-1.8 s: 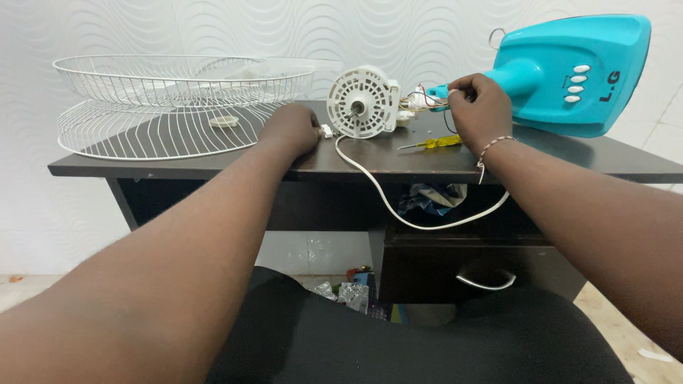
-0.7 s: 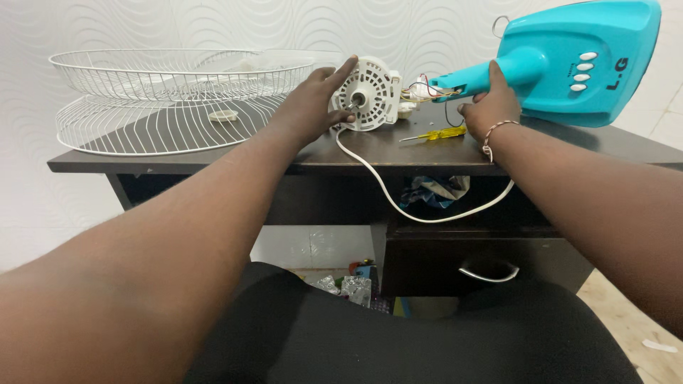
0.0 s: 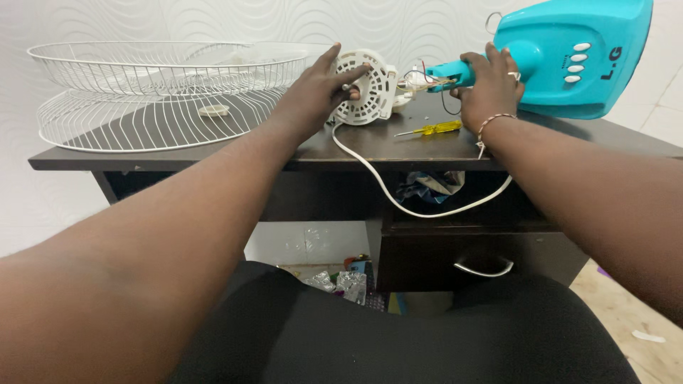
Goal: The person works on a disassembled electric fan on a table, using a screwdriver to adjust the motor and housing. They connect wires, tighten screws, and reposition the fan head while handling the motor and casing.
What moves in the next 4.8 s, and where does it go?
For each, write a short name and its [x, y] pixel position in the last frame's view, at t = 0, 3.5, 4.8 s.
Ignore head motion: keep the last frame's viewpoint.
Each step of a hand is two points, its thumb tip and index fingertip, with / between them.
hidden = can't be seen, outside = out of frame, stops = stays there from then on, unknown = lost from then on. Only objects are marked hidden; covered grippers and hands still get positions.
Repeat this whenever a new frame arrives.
turquoise fan base with stand: [560, 59] [581, 62] [593, 72]
white fan motor: [361, 87] [359, 52] [357, 87]
left hand: [351, 93]/[369, 67] [351, 21]/[353, 25] [356, 91]/[354, 91]
right hand: [454, 94]/[464, 58] [444, 83]/[451, 51] [456, 97]/[449, 59]

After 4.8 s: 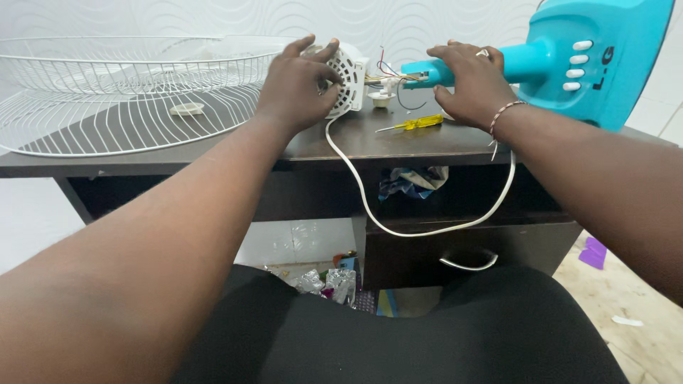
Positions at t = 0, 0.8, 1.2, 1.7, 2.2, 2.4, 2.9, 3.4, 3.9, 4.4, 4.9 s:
turquoise fan base with stand: [571, 62] [597, 27] stops
yellow screwdriver: [416, 124] [418, 127] [449, 61] [443, 10] [421, 8] [422, 6] [417, 7] [425, 2] [414, 5] [416, 9] [426, 12]
left hand: [336, 85]/[335, 86] [391, 94]/[415, 71] [396, 94]/[415, 63] [405, 105]/[414, 69] [418, 99]/[410, 70] [418, 98]/[407, 63] [413, 93]/[406, 62] [419, 101]/[411, 60] [420, 99]/[409, 60] [420, 97]/[407, 65] [420, 97]/[406, 68]
right hand: [438, 91]/[430, 52] [438, 126]/[435, 117] [461, 42]/[456, 47] outside [412, 3]/outside [407, 14]/outside [412, 15]/outside [407, 16]/outside [408, 15]/outside [400, 20]/outside [410, 20]/outside

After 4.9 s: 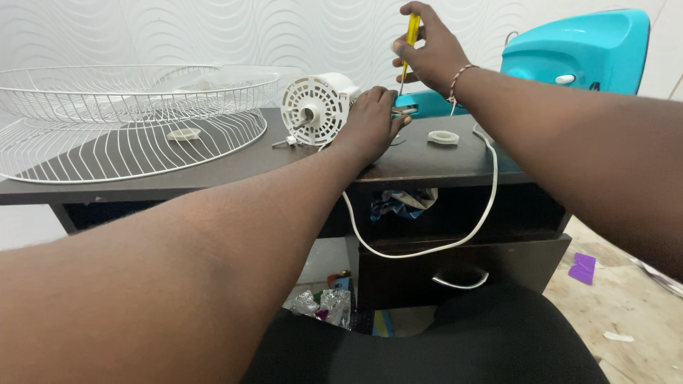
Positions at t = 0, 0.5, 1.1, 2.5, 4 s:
left hand: [408, 120]/[394, 93] [407, 121]/[394, 92] [398, 128]/[395, 94] [396, 127]/[393, 93] [408, 111]/[414, 112]

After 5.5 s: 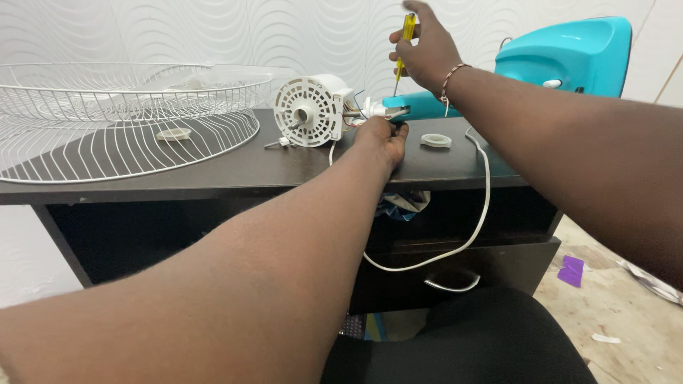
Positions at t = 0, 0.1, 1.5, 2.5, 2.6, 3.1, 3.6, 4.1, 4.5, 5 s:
yellow screwdriver: [406, 45] [399, 44] [397, 47] [400, 46] [404, 47] [403, 44] [437, 51] [434, 56] [431, 40] [401, 74]
right hand: [397, 44]/[399, 5] [390, 46]/[392, 11] [392, 40]/[391, 9] [398, 47]/[398, 10] [400, 44]/[396, 10] [402, 46]/[404, 4] [437, 44]/[456, 14] [432, 48]/[450, 21] [428, 52]/[435, 33] [390, 98]/[395, 78]

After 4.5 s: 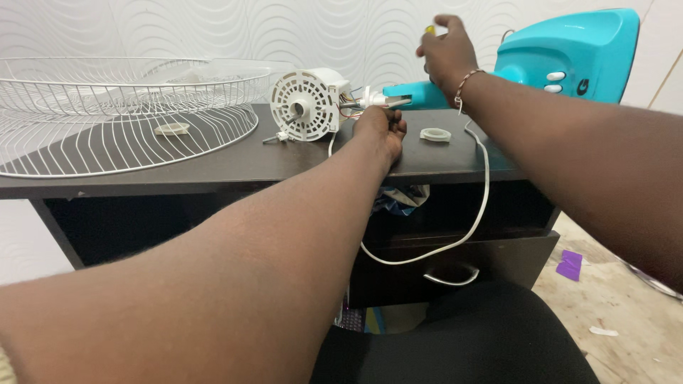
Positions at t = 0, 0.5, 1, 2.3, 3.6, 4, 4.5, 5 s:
turquoise fan base with stand: [551, 71] [551, 71] [551, 64] [544, 90] [536, 93] stops
yellow screwdriver: [430, 32] [400, 66] [397, 66] [406, 107] [388, 111] [391, 108] [392, 98] [339, 128]
long metal bolt: hidden hidden hidden [389, 131] hidden [291, 149] stops
left hand: [392, 115]/[387, 104] [385, 115]/[387, 105] [385, 117]/[387, 109] [384, 126]/[399, 124] [303, 149]/[317, 138] [276, 149]/[288, 130] [280, 152]/[268, 125] [291, 150]/[273, 127]
right hand: [426, 44]/[433, 25] [389, 91]/[393, 71] [393, 83]/[391, 69] [388, 119]/[391, 102] [382, 117]/[381, 112] [384, 115]/[381, 109] [395, 108]/[392, 92] [353, 122]/[361, 107]

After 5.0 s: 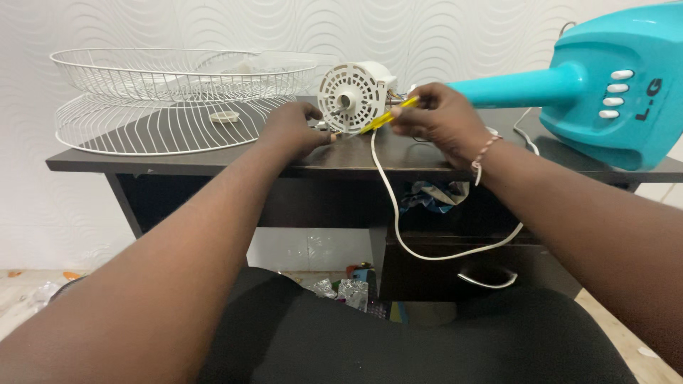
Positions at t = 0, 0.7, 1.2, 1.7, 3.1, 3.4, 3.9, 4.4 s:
turquoise fan base with stand: [603, 87] [607, 87] [608, 88] [606, 89] [626, 89] [625, 88] [625, 89] [606, 88]
white fan motor: [354, 96] [368, 92] [354, 99] [352, 97] [365, 95] stops
yellow screwdriver: [384, 118] [373, 137] stops
left hand: [332, 141]/[315, 118] [385, 100]/[381, 81] [426, 99]/[391, 73] [418, 105]/[377, 71] [389, 89]/[359, 64] [387, 91]/[361, 62] [384, 91]/[359, 59] [389, 91]/[356, 58]
right hand: [396, 114]/[405, 100] [453, 87]/[453, 108] [466, 76]/[463, 113] [464, 76]/[461, 113] [479, 83]/[475, 107] [476, 82]/[473, 105] [477, 83]/[473, 107] [461, 89]/[465, 111]

